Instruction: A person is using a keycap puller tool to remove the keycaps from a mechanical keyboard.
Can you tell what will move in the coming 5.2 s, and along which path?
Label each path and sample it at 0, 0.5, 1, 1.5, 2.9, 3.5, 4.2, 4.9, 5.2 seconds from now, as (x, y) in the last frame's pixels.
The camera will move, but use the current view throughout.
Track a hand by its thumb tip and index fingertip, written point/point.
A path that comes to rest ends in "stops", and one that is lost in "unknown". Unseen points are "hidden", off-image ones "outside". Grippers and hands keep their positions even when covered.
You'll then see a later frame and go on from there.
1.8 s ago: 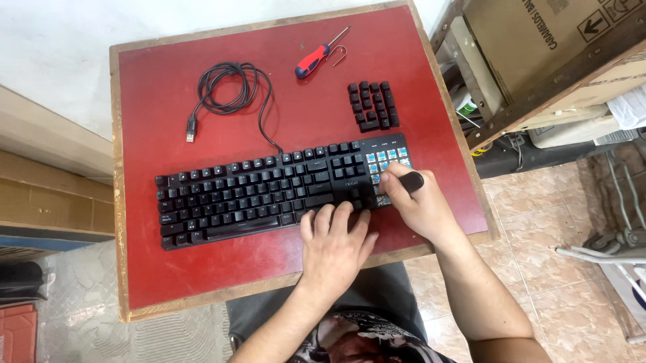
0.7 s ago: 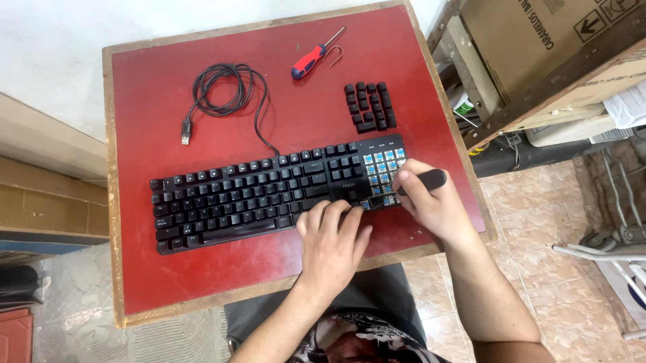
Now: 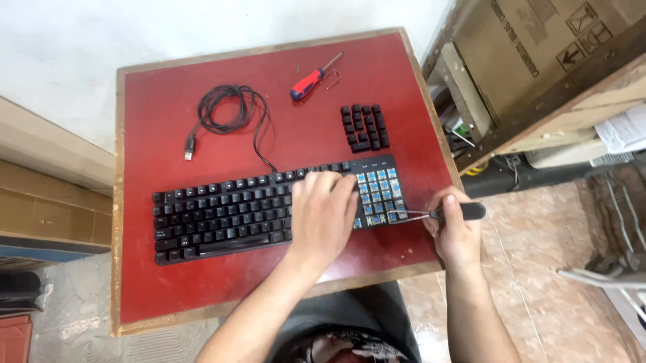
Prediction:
black-handled wire keycap puller: (440, 213) (437, 218) (435, 217) (436, 216) (366, 227) (362, 209) (375, 211) (390, 230) (412, 234)
black keycap: (339, 170) (334, 140) (338, 144) (339, 145) (340, 150) stops
left hand: (352, 194)/(353, 181) (332, 148)/(333, 136) (338, 153)/(333, 140) (337, 152)/(334, 147) (347, 254)/(337, 241) (346, 253)/(338, 237) (342, 250)/(334, 238) (348, 240)/(343, 224) (337, 227)/(341, 212)
right hand: (452, 194)/(428, 208) (439, 199)/(420, 212) (438, 200)/(421, 215) (438, 199)/(422, 215) (360, 223)/(352, 226) (357, 205)/(351, 213) (362, 204)/(358, 218) (389, 223)/(375, 230) (433, 224)/(403, 228)

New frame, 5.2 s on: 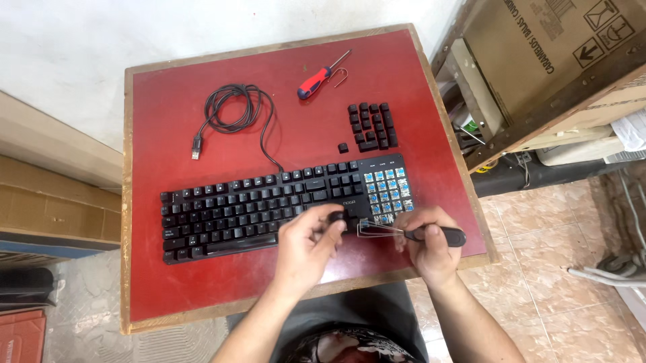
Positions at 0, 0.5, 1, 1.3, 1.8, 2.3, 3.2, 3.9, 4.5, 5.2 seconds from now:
black-handled wire keycap puller: (414, 234) (412, 232) (412, 228) (415, 224) (373, 225) (377, 211) (387, 218) (420, 213) (419, 212) (412, 214)
black keycap: (336, 217) (319, 140) (317, 147) (317, 149) (317, 149) (317, 149) (317, 149) hidden hidden (320, 149)
black keycap: (351, 225) (351, 225) (351, 225) (351, 225) (351, 225) (351, 225) (357, 224) (317, 145) (329, 145) (332, 151)
left hand: (338, 227)/(342, 211) (323, 148)/(322, 136) (316, 157)/(312, 136) (318, 184)/(318, 175) (359, 265)/(353, 237) (364, 259)/(352, 233) (364, 229)/(353, 217) (323, 153)/(321, 143) (329, 153)/(328, 141) (322, 158)/(322, 141)
right hand: (436, 224)/(406, 227) (429, 222)/(403, 227) (429, 218)/(404, 224) (418, 205)/(397, 217) (365, 225)/(363, 228) (369, 207)/(366, 217) (374, 205)/(369, 220) (435, 199)/(411, 207) (431, 197)/(410, 206) (416, 199)/(397, 209)

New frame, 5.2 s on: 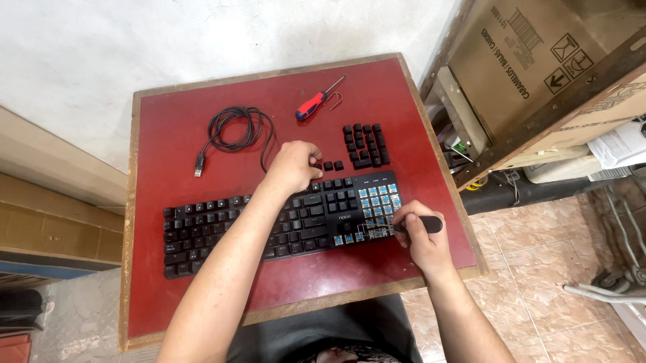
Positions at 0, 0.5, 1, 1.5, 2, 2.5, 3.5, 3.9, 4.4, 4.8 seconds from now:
black-handled wire keycap puller: (406, 227) (407, 225) (394, 223) (375, 203) (380, 200) (369, 214) (382, 199) (393, 200) (368, 223) (378, 212)
left hand: (319, 175)/(320, 159) (317, 175)/(319, 165) (318, 183)/(318, 170) (356, 268)/(344, 234) (349, 263)/(344, 238) (348, 263)/(343, 240) (344, 249)/(339, 230) (345, 239)/(345, 225) (351, 235)/(352, 220) (349, 229)/(348, 221)
right hand: (409, 212)/(392, 223) (408, 212)/(391, 223) (390, 211)/(378, 218) (366, 201)/(364, 212) (365, 196)/(368, 213) (358, 209)/(360, 222) (368, 199)/(372, 217) (383, 192)/(375, 210) (359, 229)/(349, 213) (359, 228)/(356, 215)

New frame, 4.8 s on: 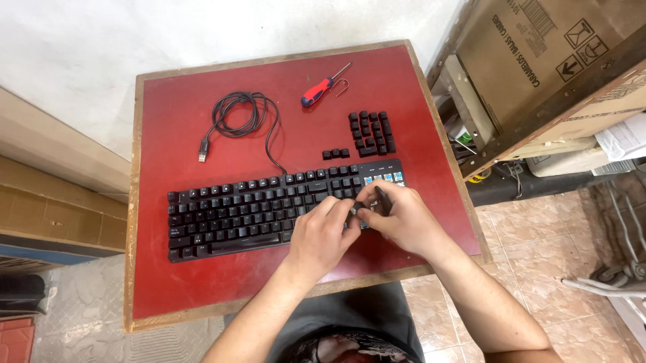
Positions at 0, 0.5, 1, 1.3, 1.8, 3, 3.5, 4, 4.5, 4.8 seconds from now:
black-handled wire keycap puller: (382, 199) (398, 196) (416, 189) (423, 181) (371, 115) (334, 127) (343, 117) (408, 105) (421, 155) (371, 180)
black keycap: (357, 209) (384, 196) (400, 189) (404, 182) hidden (330, 144) stops
left hand: (352, 215)/(351, 207) (341, 220)/(353, 210) (344, 215)/(350, 211) (344, 219)/(345, 217) (352, 215)/(344, 225) (349, 214)/(343, 220) (346, 212)/(342, 226) (314, 156)/(318, 155) (309, 144)/(319, 133) (306, 177)/(320, 164)
right hand: (362, 215)/(360, 201) (381, 207)/(381, 191) (397, 200)/(398, 186) (403, 191)/(402, 177) (362, 134)/(363, 125) (331, 138)/(330, 135) (342, 123)/(337, 123) (393, 105)/(387, 108) (408, 144)/(393, 152) (357, 169)/(354, 180)

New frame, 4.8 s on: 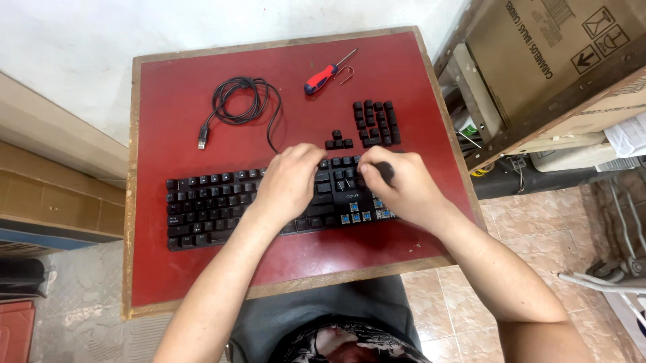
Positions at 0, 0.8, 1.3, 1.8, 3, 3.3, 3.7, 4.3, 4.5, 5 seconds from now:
black-handled wire keycap puller: (378, 173) (351, 184) (353, 175) (357, 169) (372, 148) (372, 155) (380, 165) (384, 153) (379, 158) (398, 150)
black keycap: (340, 186) hidden hidden hidden (343, 177) (342, 176) (341, 181) (314, 153) (312, 151) (314, 115)
left hand: (311, 168)/(325, 156) (329, 218)/(337, 210) (359, 238)/(341, 205) (366, 239)/(339, 200) (361, 234)/(339, 199) (349, 208)/(331, 170) (342, 191)/(337, 173) (317, 162)/(316, 145) (318, 157)/(318, 146) (316, 123)/(320, 110)
right hand: (365, 162)/(360, 173) (342, 178)/(349, 191) (345, 174)/(353, 187) (349, 168)/(352, 183) (362, 151)/(361, 167) (361, 157)/(359, 172) (368, 162)/(362, 177) (380, 142)/(368, 153) (374, 152)/(364, 161) (394, 140)/(382, 148)

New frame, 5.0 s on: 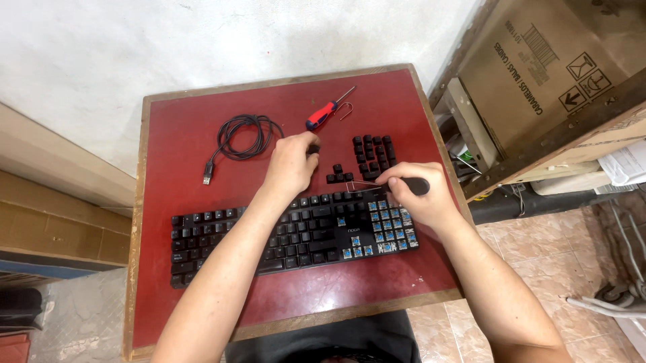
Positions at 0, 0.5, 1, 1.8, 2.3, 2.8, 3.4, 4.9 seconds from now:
black-handled wire keycap puller: (394, 187) (400, 175) (399, 175) (375, 212) (370, 212) (376, 197) (382, 188) (365, 209)
black keycap: (313, 149) (321, 152) (326, 154) stops
left hand: (315, 157)/(319, 144) (321, 159)/(321, 150) (326, 163)/(324, 148) (350, 245)/(345, 237) (357, 254)/(347, 229) (361, 250)/(347, 229) (350, 230)/(344, 208) (343, 220)/(340, 209)
right hand: (389, 177)/(378, 184) (395, 165)/(386, 169) (392, 166)/(385, 169) (362, 207)/(363, 215) (358, 212)/(358, 217) (360, 192)/(365, 207) (369, 184)/(367, 197) (346, 217)/(344, 203)

